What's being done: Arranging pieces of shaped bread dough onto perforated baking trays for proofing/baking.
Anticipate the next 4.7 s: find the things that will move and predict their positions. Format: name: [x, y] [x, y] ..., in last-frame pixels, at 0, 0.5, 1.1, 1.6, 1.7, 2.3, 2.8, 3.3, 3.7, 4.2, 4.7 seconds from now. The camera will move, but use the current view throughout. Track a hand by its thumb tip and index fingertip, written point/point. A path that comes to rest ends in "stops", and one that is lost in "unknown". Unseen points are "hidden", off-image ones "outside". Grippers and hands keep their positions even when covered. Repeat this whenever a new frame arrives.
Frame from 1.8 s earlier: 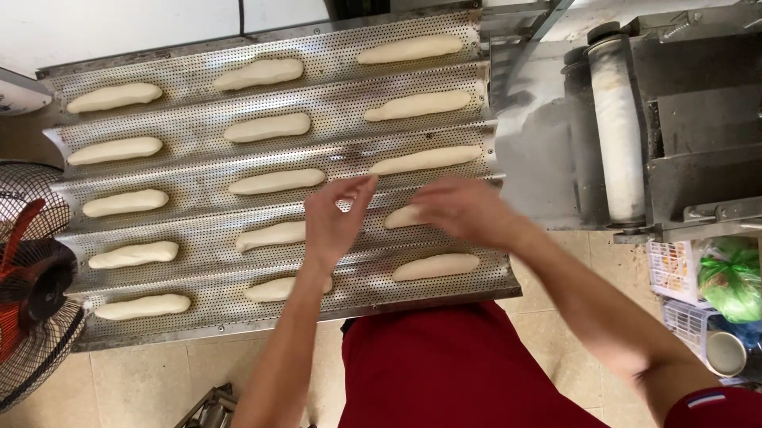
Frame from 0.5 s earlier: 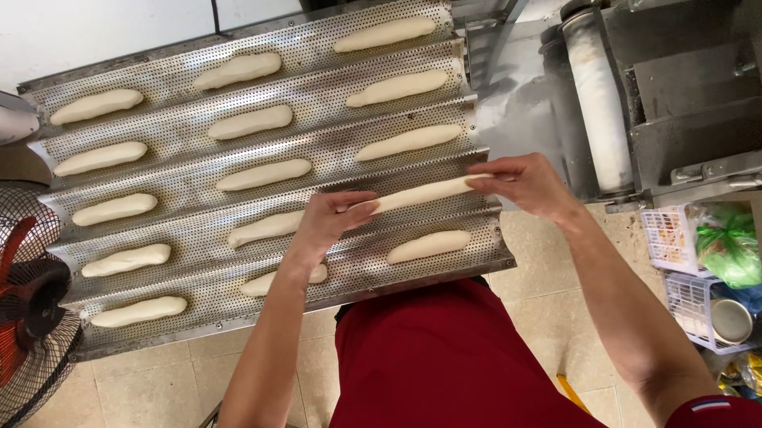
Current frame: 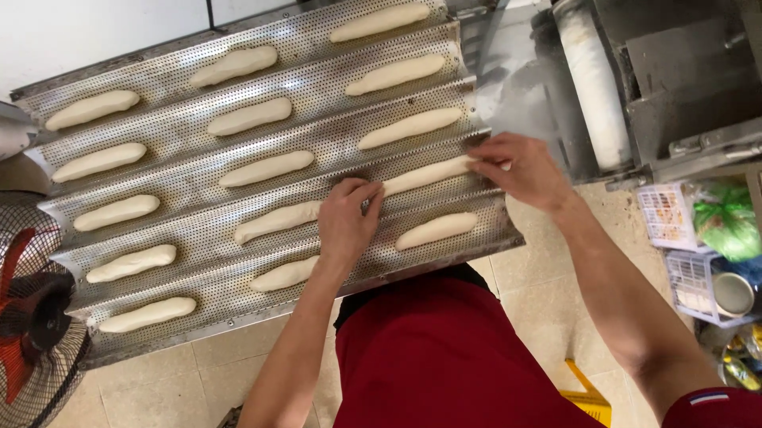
shaped dough roll: [436, 229] [417, 239] [444, 226] [447, 226] [447, 226] [440, 232] hidden hidden hidden hidden hidden
perforated baking tray: hidden hidden hidden hidden hidden hidden hidden hidden outside outside [289, 368]
shaped dough roll: hidden hidden hidden hidden hidden hidden hidden hidden hidden outside [41, 414]
shaped dough roll: hidden hidden hidden hidden hidden hidden hidden hidden hidden outside [160, 255]
shaped dough roll: hidden hidden hidden hidden hidden hidden hidden hidden hidden outside [212, 313]
shaped dough roll: hidden hidden hidden hidden hidden hidden hidden hidden hidden outside [267, 361]
shaped dough roll: hidden hidden hidden hidden hidden hidden hidden hidden hidden outside [313, 417]
shaped dough roll: hidden hidden hidden hidden hidden hidden hidden hidden hidden outside [317, 174]
shaped dough roll: hidden hidden hidden hidden hidden hidden hidden hidden hidden outside [372, 236]
shaped dough roll: hidden hidden hidden hidden hidden hidden hidden hidden hidden outside [418, 298]
shaped dough roll: hidden hidden hidden hidden hidden hidden hidden hidden hidden outside [456, 361]
left hand: [380, 193]/[377, 185] [387, 232]/[387, 219] [454, 240]/[440, 223] [417, 239]/[418, 227] [412, 241]/[414, 229] [405, 256]/[398, 244] outside outside outside outside outside
right hand: [472, 168]/[468, 154] [429, 244]/[421, 231] [467, 242]/[456, 220] [491, 226]/[481, 211] [496, 225]/[486, 209] [494, 224]/[483, 212] [291, 407]/[272, 397] outside outside outside [489, 274]/[494, 258]

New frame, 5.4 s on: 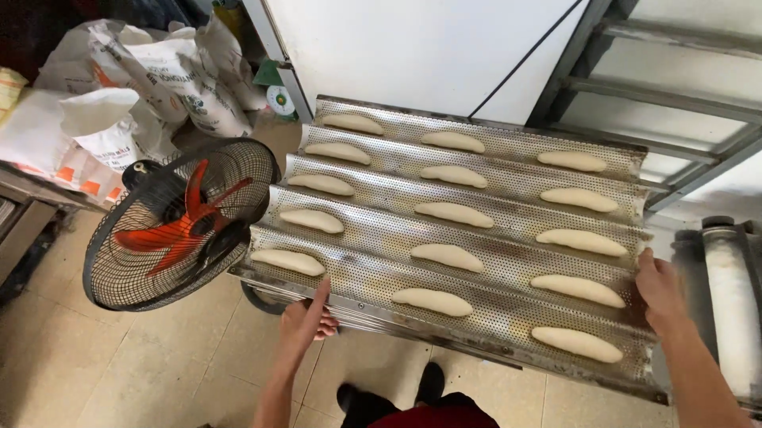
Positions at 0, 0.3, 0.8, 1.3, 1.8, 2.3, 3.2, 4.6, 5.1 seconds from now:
shaped dough roll: [352, 122] [344, 116] [307, 104] [333, 106] [340, 103] [341, 112] [347, 120] stops
shaped dough roll: [337, 151] [337, 153] [337, 153] [337, 153] [337, 153] [337, 153] [334, 131] [331, 148] [331, 148]
shaped dough roll: [321, 183] [320, 185] [320, 185] [320, 185] [320, 185] [320, 185] [320, 185] [311, 166] [318, 178]
shaped dough roll: [446, 256] [431, 248] stops
left hand: [322, 282]/[330, 310] [319, 280]/[309, 308] [301, 104]/[306, 103] [340, 103]/[343, 109] [329, 90]/[334, 99] [321, 107]/[315, 105] [311, 108]/[316, 117] [300, 157]/[308, 153] [292, 168]/[293, 162]
right hand: [647, 251]/[642, 260] [628, 218]/[649, 216] [323, 119]/[324, 108] [336, 112]/[339, 99] [348, 103]/[354, 100] [345, 117]/[348, 112] [325, 129]/[330, 122] [310, 171]/[315, 157] [340, 181]/[343, 172]

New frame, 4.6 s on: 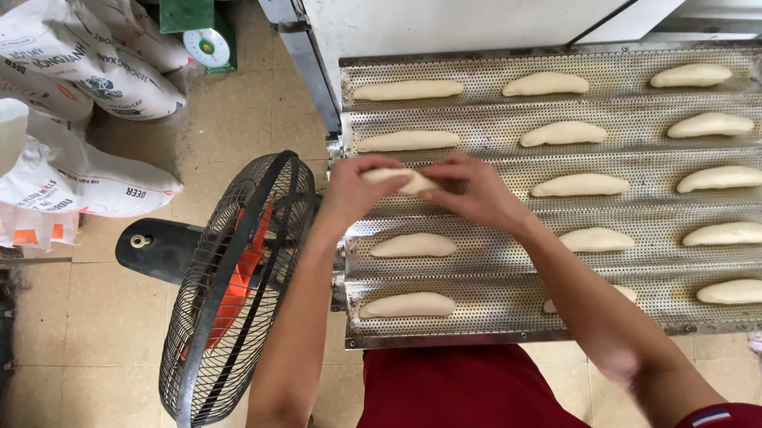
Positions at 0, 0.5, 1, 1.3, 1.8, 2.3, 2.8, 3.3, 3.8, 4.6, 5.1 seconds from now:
shaped dough roll: [413, 246] [413, 246] [386, 250] [420, 245] [419, 239] [412, 247] stops
shaped dough roll: [407, 306] [407, 306] [407, 306] [407, 306] [407, 306] [407, 306] [379, 309] [416, 305] [415, 305] [427, 301] [427, 301]
left hand: [407, 184]/[403, 168] [387, 194]/[376, 181] [373, 225]/[370, 207] [410, 241]/[409, 231] [402, 247]/[400, 231] [373, 254]/[366, 241] [362, 291]/[361, 275] [415, 317]/[408, 303] [393, 313]/[394, 296] [436, 229]/[429, 214] [545, 47]/[533, 58]
right hand: [427, 199]/[420, 173] [460, 196]/[456, 179] [391, 262]/[379, 251] [421, 272]/[411, 243] [446, 249]/[440, 228] [471, 253]/[471, 238] [390, 327]/[382, 309] [433, 341]/[424, 312] [458, 325]/[449, 297] [563, 165]/[556, 151] [570, 82]/[562, 58]

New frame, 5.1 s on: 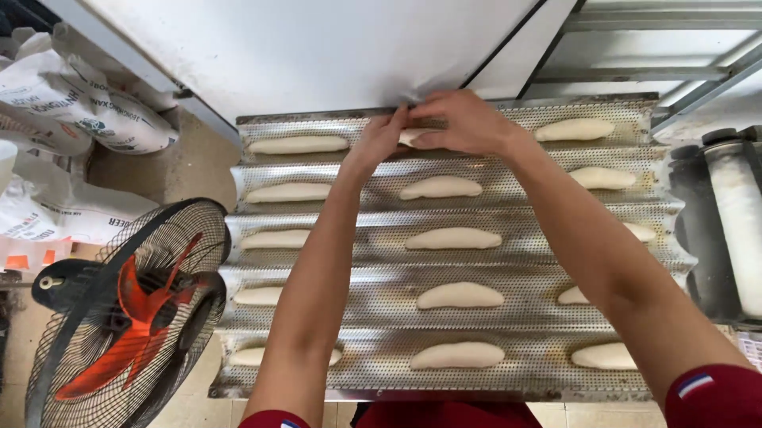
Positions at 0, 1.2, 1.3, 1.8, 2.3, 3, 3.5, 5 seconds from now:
shaped dough roll: [419, 137] [432, 137] [440, 137] stops
shaped dough roll: [441, 188] [441, 188] [421, 189] [448, 184] [446, 179] [439, 184] stops
left hand: [405, 111]/[407, 119] [402, 142]/[402, 133] [406, 152]/[406, 142] [445, 177]/[439, 173] [423, 178]/[422, 171] [404, 197]/[400, 183] [451, 227]/[448, 231] [455, 284]/[458, 282]
right hand: [421, 145]/[413, 123] [459, 159]/[457, 142] [430, 188]/[425, 173] [459, 199]/[452, 171] [476, 184]/[472, 168] [479, 208]/[474, 189] [465, 255]/[457, 228] [465, 322]/[452, 291]

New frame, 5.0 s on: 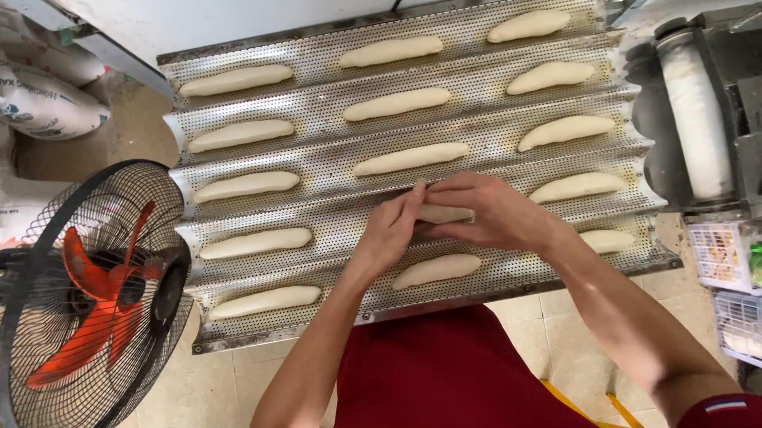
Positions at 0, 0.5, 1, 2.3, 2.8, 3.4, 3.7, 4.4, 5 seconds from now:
shaped dough roll: [442, 213] [438, 200] [421, 212] stops
shaped dough roll: [529, 26] [529, 26] [529, 26] [529, 26] [529, 26] [529, 26] [529, 26] [545, 5] [566, 6]
left hand: [423, 198]/[427, 199] [428, 204]/[427, 187] [378, 225]/[377, 214] [445, 287]/[439, 266] [385, 288]/[388, 273] [380, 289]/[377, 275] [481, 144]/[477, 135] outside outside
right hand: [438, 233]/[421, 205] [454, 209]/[444, 185] [469, 212]/[465, 195] [466, 295]/[452, 269] [479, 278]/[468, 259] [502, 260]/[492, 243] [544, 66]/[537, 51] [586, 10]/outside outside

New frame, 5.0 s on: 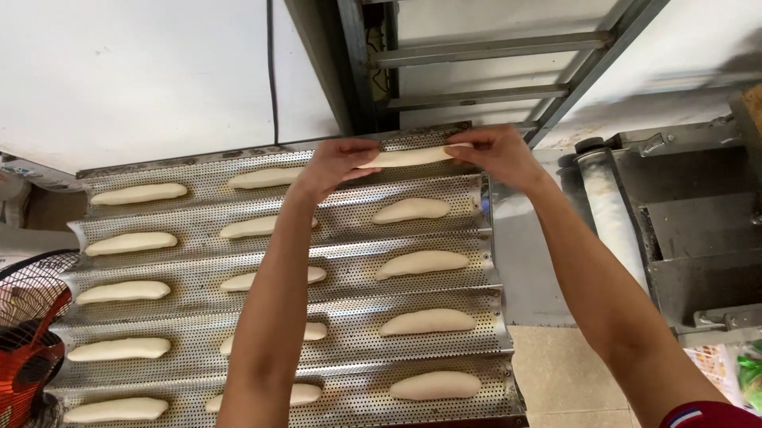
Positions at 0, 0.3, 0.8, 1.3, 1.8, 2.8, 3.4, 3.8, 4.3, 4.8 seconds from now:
shaped dough roll: [412, 210] [412, 210] [388, 215] [408, 197] [427, 205] [412, 214] stops
shaped dough roll: [421, 263] [421, 263] [421, 263] [421, 263] [421, 263] [390, 274] [421, 254] [422, 266] [420, 279] [420, 279]
shaped dough roll: [427, 322] [427, 322] [427, 322] [427, 322] [427, 322] [427, 322] [427, 322] [427, 322] [399, 324] [431, 320]
left hand: [373, 150]/[377, 145] [368, 165]/[366, 158] [379, 200]/[381, 190] [408, 203]/[406, 189] [391, 206]/[396, 198] [380, 263]/[383, 249] [399, 258]/[404, 245] [383, 276]/[378, 264] [381, 322]/[383, 306] [425, 342]/[424, 320]
right hand: [451, 152]/[450, 142] [451, 157]/[453, 142] [389, 226]/[375, 217] [432, 220]/[427, 196] [454, 206]/[451, 194] [393, 286]/[384, 278] [443, 269]/[431, 244] [460, 275]/[459, 255] [404, 347]/[396, 331] [448, 348]/[438, 318]

